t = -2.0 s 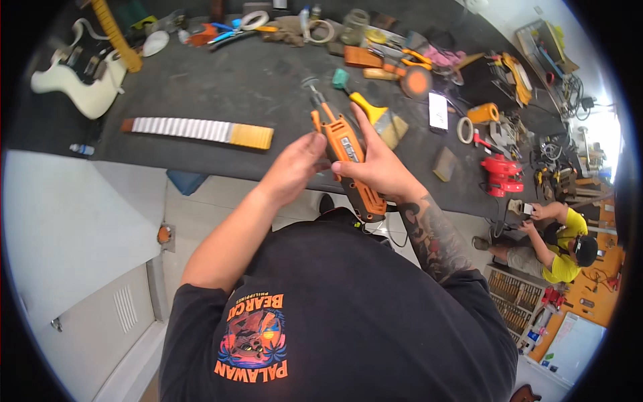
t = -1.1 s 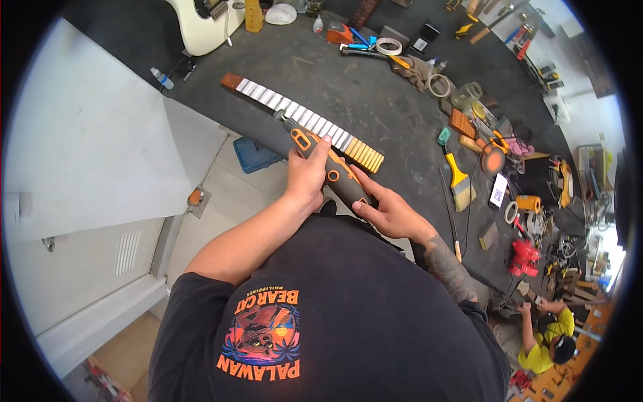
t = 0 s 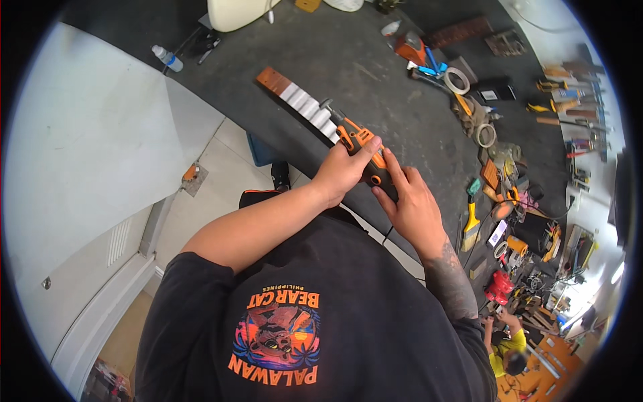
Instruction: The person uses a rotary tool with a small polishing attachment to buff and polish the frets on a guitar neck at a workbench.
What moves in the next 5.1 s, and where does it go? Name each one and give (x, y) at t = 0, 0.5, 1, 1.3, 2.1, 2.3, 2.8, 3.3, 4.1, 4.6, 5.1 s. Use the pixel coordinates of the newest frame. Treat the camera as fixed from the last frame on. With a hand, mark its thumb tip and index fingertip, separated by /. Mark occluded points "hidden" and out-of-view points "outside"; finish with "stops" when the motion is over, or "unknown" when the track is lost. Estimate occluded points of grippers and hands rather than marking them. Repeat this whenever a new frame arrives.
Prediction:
orange and black rotary tool: (369, 157) (331, 138) (329, 138) (329, 139) (331, 138) (332, 137) (335, 132) (342, 128) (338, 151) (339, 149) (343, 144)
left hand: (377, 138)/(378, 145) (335, 119)/(338, 135) (334, 120)/(335, 136) (333, 120)/(335, 136) (335, 119)/(337, 134) (336, 118)/(338, 133) (340, 115)/(340, 128) (346, 109)/(345, 123) (341, 134)/(344, 146) (342, 130)/(343, 142) (347, 127)/(348, 140)
right hand: (378, 194)/(387, 151) (344, 167)/(344, 127) (343, 165)/(342, 125) (343, 166)/(342, 127) (345, 165)/(343, 126) (346, 164)/(345, 125) (348, 159)/(348, 120) (351, 154)/(354, 118) (351, 179)/(351, 138) (355, 176)/(353, 137) (356, 170)/(357, 133)

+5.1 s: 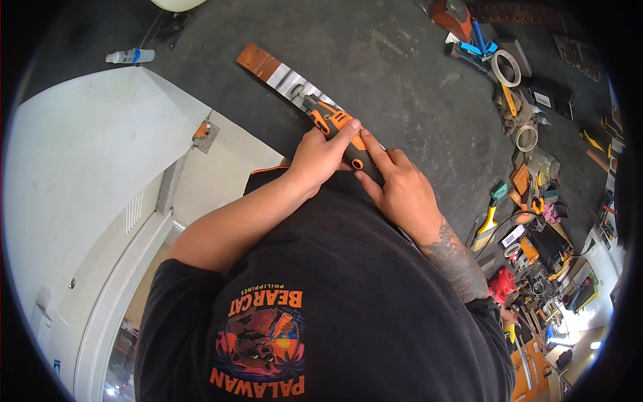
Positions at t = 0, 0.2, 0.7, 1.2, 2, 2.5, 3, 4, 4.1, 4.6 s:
orange and black rotary tool: (349, 142) (351, 139) (358, 134) (359, 160) (356, 160) (361, 154) (367, 148) (368, 173) stops
left hand: (355, 121)/(358, 132) (357, 119)/(359, 129) (364, 113)/(365, 126) (365, 140)/(367, 146) (362, 139)/(364, 146) (367, 134)/(368, 142) (373, 129)/(374, 139) (375, 155)/(376, 159) stops
right hand: (361, 177)/(366, 132) (362, 175)/(369, 131) (367, 170)/(374, 125) (370, 193)/(375, 149) (366, 192)/(371, 150) (370, 188)/(377, 146) (375, 183)/(383, 141) (376, 205)/(384, 166) stops

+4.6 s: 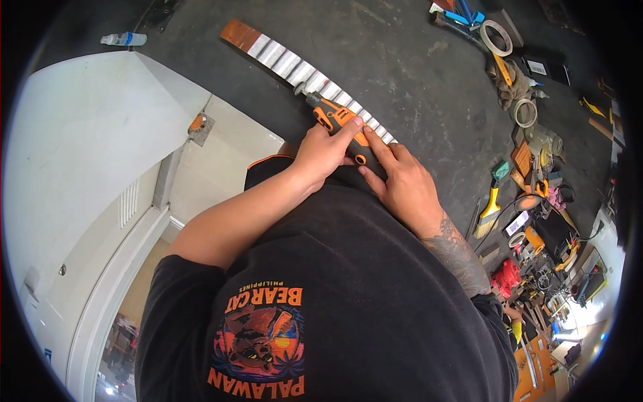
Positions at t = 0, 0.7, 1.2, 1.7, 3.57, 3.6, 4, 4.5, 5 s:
orange and black rotary tool: (353, 139) (358, 132) (363, 127) (370, 131) (367, 144) (367, 144) (372, 140) (382, 137) (371, 159)
left hand: (358, 117)/(361, 126) (364, 112)/(364, 122) (369, 106)/(368, 118) (378, 110)/(376, 122) (372, 125)/(373, 133) (372, 124)/(373, 133) (376, 120)/(378, 129) (388, 118)/(386, 126) (374, 141)/(377, 146)
right hand: (364, 172)/(368, 128) (369, 166)/(375, 123) (372, 162)/(379, 117) (378, 165)/(386, 121) (377, 177)/(382, 133) (377, 177)/(382, 133) (380, 174)/(387, 130) (387, 171)/(396, 128) (379, 191)/(386, 150)

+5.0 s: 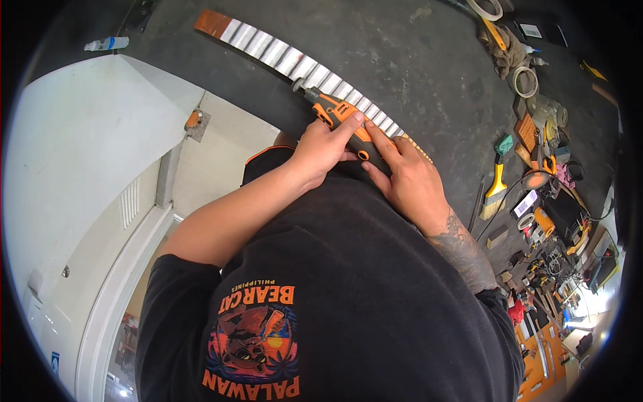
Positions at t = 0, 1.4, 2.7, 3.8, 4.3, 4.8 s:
orange and black rotary tool: (357, 134) (362, 128) (383, 133) (372, 136) (371, 139) (373, 134)
left hand: (359, 114)/(364, 121) (365, 109)/(369, 116) (387, 113)/(387, 122) (368, 121)/(375, 120) (365, 125)/(372, 122) (368, 120)/(375, 119)
right hand: (368, 168)/(370, 122) (372, 162)/(376, 117) (389, 174)/(408, 122) (385, 170)/(377, 125) (381, 173)/(375, 129) (383, 169)/(378, 124)

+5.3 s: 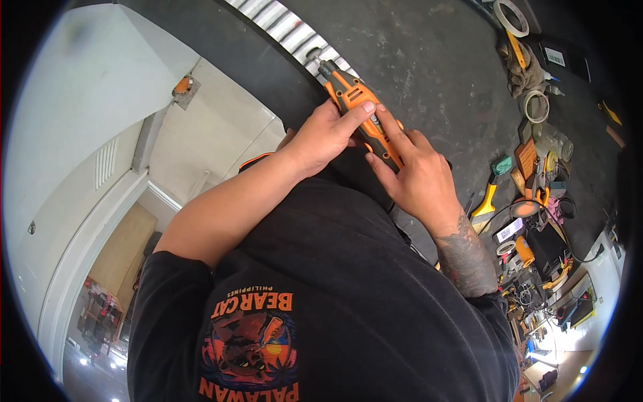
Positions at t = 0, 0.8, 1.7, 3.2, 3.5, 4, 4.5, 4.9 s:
orange and black rotary tool: (370, 119) (386, 112) (368, 137) (386, 124) (395, 122) (376, 153) (374, 148) (380, 144)
left hand: (368, 102)/(377, 105) (387, 94)/(393, 102) (367, 119)/(376, 125) (386, 104)/(392, 115) (398, 102)/(402, 112) (376, 135)/(384, 139) (372, 129)/(380, 135) (379, 125)/(385, 132)
right hand: (376, 160)/(381, 107) (386, 153)/(395, 101) (375, 178)/(376, 129) (388, 165)/(395, 114) (394, 161)/(405, 112) (383, 189)/(387, 146) (382, 185)/(384, 140) (387, 183)/(390, 136)

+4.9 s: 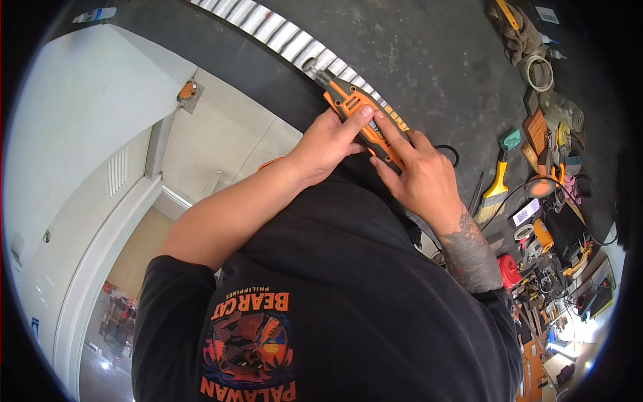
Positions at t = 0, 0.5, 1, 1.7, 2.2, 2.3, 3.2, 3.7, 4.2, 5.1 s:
orange and black rotary tool: (369, 124) (377, 116) (387, 109) (370, 140) (373, 136) (375, 136) (389, 123) (394, 131) (378, 150) (386, 141)
left hand: (364, 104)/(376, 112) (372, 95)/(385, 106) (387, 89)/(395, 98) (364, 122)/(376, 127) (369, 118)/(379, 123) (370, 117)/(380, 122) (388, 104)/(395, 112) (392, 114)/(399, 120) (374, 133)/(385, 136) (384, 122)/(393, 126)
right hand: (381, 164)/(376, 113) (386, 157)/(385, 104) (393, 151)/(396, 97) (378, 178)/(375, 132) (383, 175)/(379, 127) (383, 174)/(380, 126) (395, 163)/(398, 112) (398, 170)/(402, 121) (386, 184)/(383, 143) (394, 179)/(393, 131)

